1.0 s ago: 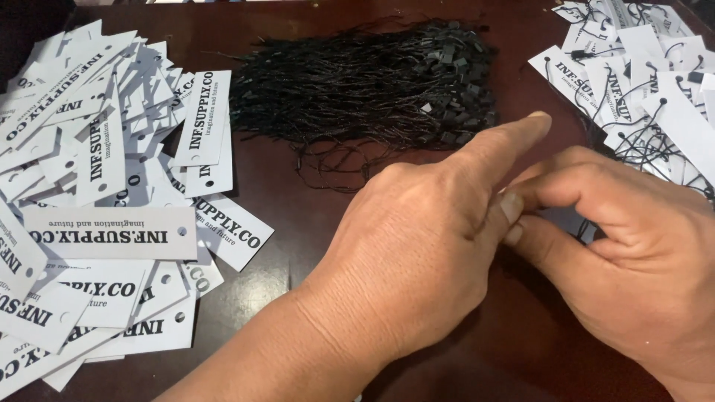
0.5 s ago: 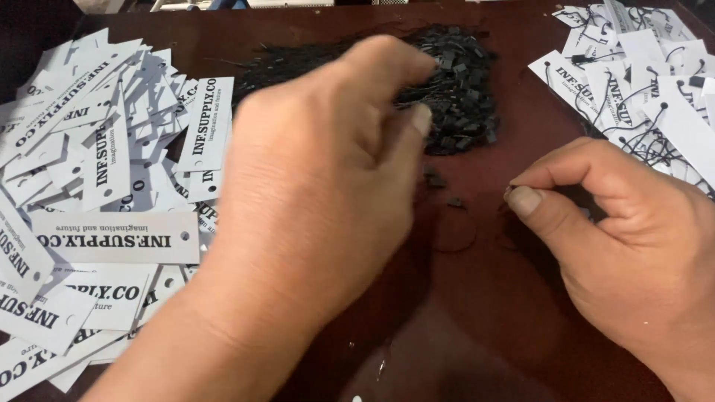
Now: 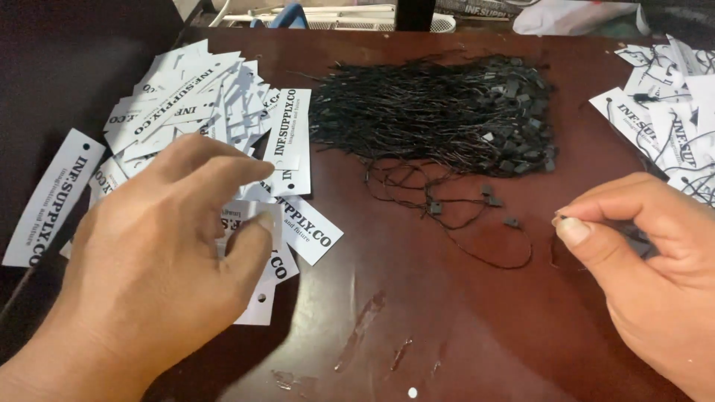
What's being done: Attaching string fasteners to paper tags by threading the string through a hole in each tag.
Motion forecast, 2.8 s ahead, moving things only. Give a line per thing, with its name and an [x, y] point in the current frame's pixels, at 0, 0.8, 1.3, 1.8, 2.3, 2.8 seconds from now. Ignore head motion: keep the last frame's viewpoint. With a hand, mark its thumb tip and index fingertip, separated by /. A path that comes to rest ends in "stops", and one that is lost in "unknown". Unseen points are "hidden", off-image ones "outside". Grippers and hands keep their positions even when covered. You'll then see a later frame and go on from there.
white printed paper tag: [232, 219] [232, 219] [239, 205] [290, 190] [500, 174] [566, 221]
black string fastener: [554, 248] [527, 217] [553, 243] [554, 247] [539, 204] hidden
left hand: [267, 211]/[266, 178] [246, 243]/[238, 174] [269, 226]/[251, 174] [295, 176]/[263, 183] [448, 151]/[471, 131] [598, 182]/[561, 145]
right hand: [570, 218]/[567, 220] [532, 201]/[535, 204] [543, 188]/[548, 188] [542, 191]/[546, 197] [544, 192]/[548, 202] [581, 184]/[577, 189]

